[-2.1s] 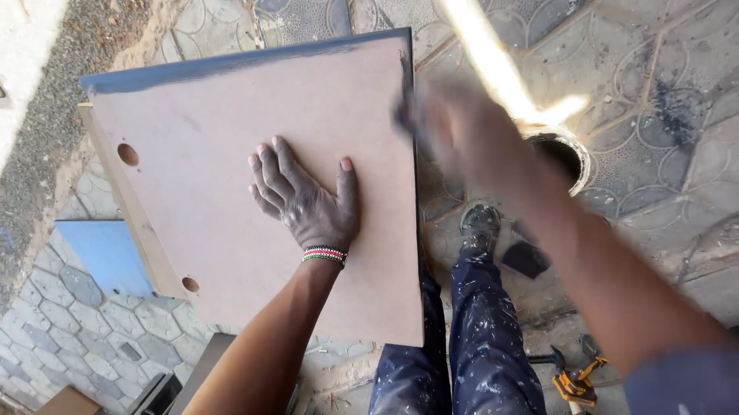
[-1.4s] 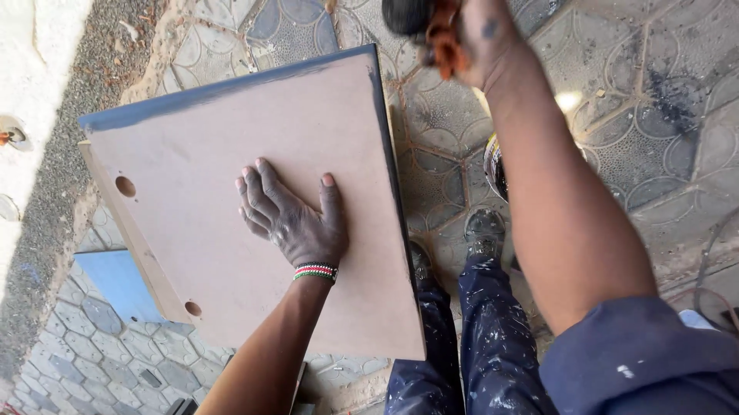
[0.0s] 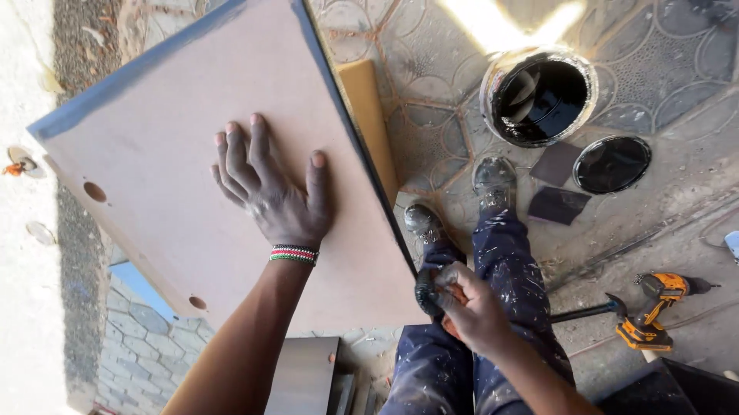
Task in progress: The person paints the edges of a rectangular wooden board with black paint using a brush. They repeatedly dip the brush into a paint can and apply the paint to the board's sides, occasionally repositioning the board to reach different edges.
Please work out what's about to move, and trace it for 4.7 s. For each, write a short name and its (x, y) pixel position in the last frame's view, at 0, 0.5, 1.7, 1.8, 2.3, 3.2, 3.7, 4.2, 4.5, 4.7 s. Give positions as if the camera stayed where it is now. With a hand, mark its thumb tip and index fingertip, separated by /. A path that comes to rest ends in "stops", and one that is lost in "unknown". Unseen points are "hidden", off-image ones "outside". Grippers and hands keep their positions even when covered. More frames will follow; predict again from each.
orange paint-soaked cloth pad: (436, 297) outside (443, 318) (461, 302) (518, 256) (531, 100) (528, 120) (503, 162) (476, 261) (398, 183)
left hand: (321, 154)/(255, 119) (321, 156)/(251, 120) (295, 146)/(249, 123) (328, 172)/(274, 147) (412, 276)/(388, 247) (499, 232)/(499, 219) (510, 240)/(511, 229) (531, 306)/(530, 307) (367, 231)/(349, 262) (366, 220)/(333, 260)
right hand: (429, 284)/(431, 282) outside (436, 304)/(435, 296) (462, 299)/(459, 283) (526, 239)/(519, 227) (537, 90)/(530, 94) (524, 104)/(527, 112) (502, 147)/(499, 151) (477, 264)/(467, 236) (397, 185)/(400, 176)

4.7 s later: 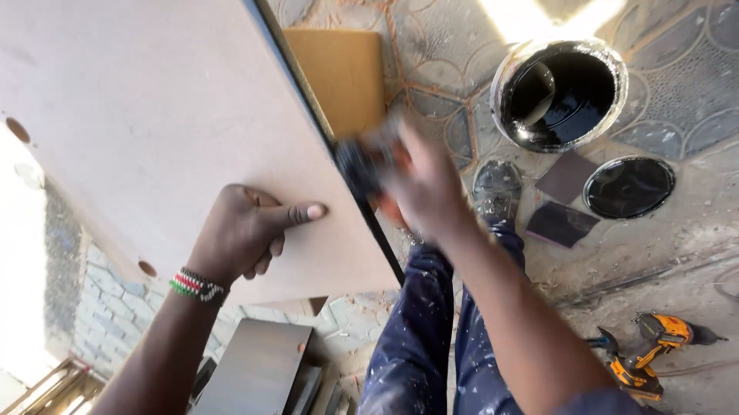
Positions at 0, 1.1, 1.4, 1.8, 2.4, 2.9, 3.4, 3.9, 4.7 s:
orange paint-soaked cloth pad: (369, 173) outside outside (432, 315) (417, 225) (360, 42) outside (387, 236) (496, 311)
left hand: (325, 212)/(277, 254) (303, 193)/(244, 214) (307, 184)/(249, 212) (311, 183)/(253, 205) (315, 176)/(270, 196) (306, 168)/(262, 197) (277, 111)/(252, 191) (244, 71)/(259, 175) (303, 223)/(314, 228)
right hand: (367, 176)/(374, 166) outside outside (419, 305)/(422, 298) (371, 203)/(365, 200) (309, 14)/(316, 27) outside (384, 248)/(388, 247) (485, 272)/(466, 291)

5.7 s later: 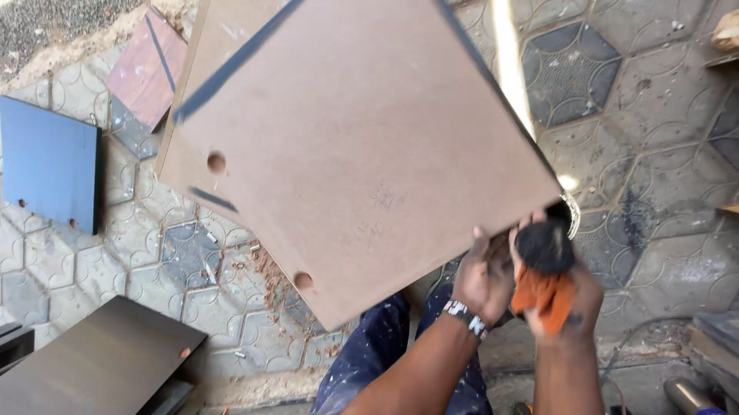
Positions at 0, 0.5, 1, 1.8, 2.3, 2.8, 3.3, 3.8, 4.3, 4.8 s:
rectangular wooden board with two holes: (360, 136) (335, 116) (353, 91) stops
orange paint-soaked cloth pad: (545, 265) (568, 232) (531, 229) (521, 222) (522, 224) (513, 226) (527, 157) (537, 54) (545, 24) (516, 81)
left hand: (476, 226)/(517, 219) (486, 131)/(506, 129) (508, 196)/(511, 191) (497, 256)/(499, 255) (493, 252)/(492, 250) (510, 240)/(503, 259) (447, 70)/(401, 51) (438, 112)/(387, 51) (434, 111)/(387, 50) (440, 117)/(403, 54)
right hand: (564, 247)/(542, 217) (589, 223)/(578, 214) (533, 224)/(536, 220) (525, 213)/(522, 215) (525, 218)/(524, 221) (515, 217)/(515, 220) (537, 158)/(532, 144) (539, 57)/(534, 66) (549, 19)/(555, 25) (531, 68)/(527, 92)

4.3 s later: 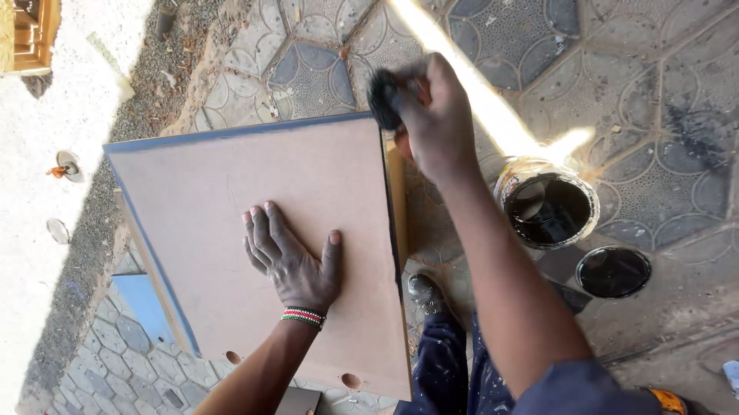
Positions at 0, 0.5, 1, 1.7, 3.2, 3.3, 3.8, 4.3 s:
orange paint-soaked cloth pad: (391, 106) (394, 180) (397, 230) (421, 276) hidden (382, 267) (427, 80) (412, 133)
left hand: (340, 234)/(267, 207) (347, 240)/(279, 207) (358, 242)/(291, 200) (356, 241)/(292, 201) (349, 238)/(292, 202) (349, 236)/(292, 200) (340, 237)/(289, 202) (334, 238)/(287, 204)
right hand: (392, 100)/(404, 99) (398, 166)/(416, 176) (399, 207)/(404, 210) (403, 260)/(393, 261) unknown

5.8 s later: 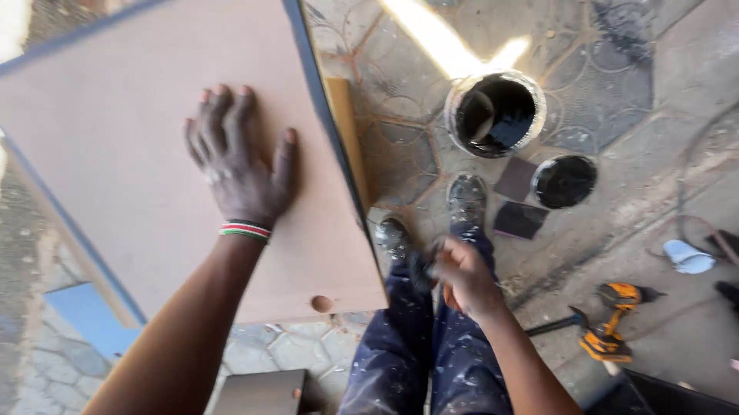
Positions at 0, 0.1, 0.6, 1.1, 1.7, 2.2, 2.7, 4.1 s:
orange paint-soaked cloth pad: (430, 272) (468, 250) (496, 118) (491, 120) (499, 143) (479, 162) (411, 298) (337, 107)
left hand: (288, 134)/(243, 96) (287, 140)/(260, 116) (495, 226)/(485, 212) (484, 225)/(472, 216) (481, 239)/(472, 231) (483, 290)/(475, 303) (326, 218)/(268, 189) (321, 219)/(262, 189)
right hand: (429, 266)/(424, 256) (471, 228)/(463, 224) (500, 113)/(502, 116) (501, 110)/(497, 116) (496, 132)/(498, 135) (477, 159)/(485, 162) (411, 292)/(412, 278) (337, 101)/(348, 97)

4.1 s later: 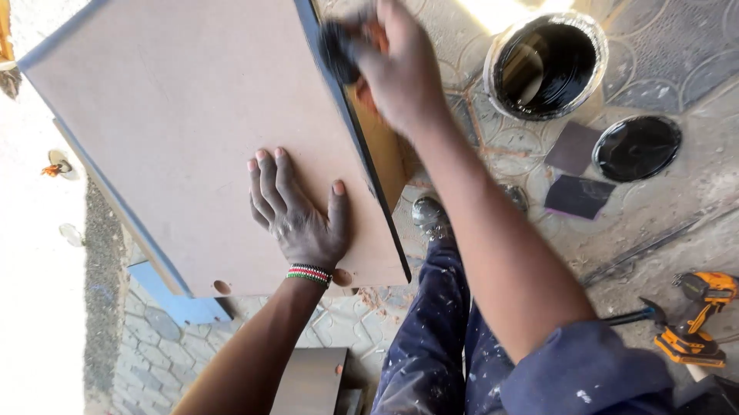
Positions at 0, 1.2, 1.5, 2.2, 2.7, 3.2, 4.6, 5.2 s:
orange paint-soaked cloth pad: (346, 55) outside (413, 263) (385, 121) (447, 303) (369, 115) outside (447, 267)
right hand: (344, 46)/(358, 44) outside (416, 269)/(427, 274) (382, 113)/(378, 116) (443, 307)/(442, 286) (375, 115)/(372, 120) outside (439, 277)/(437, 270)

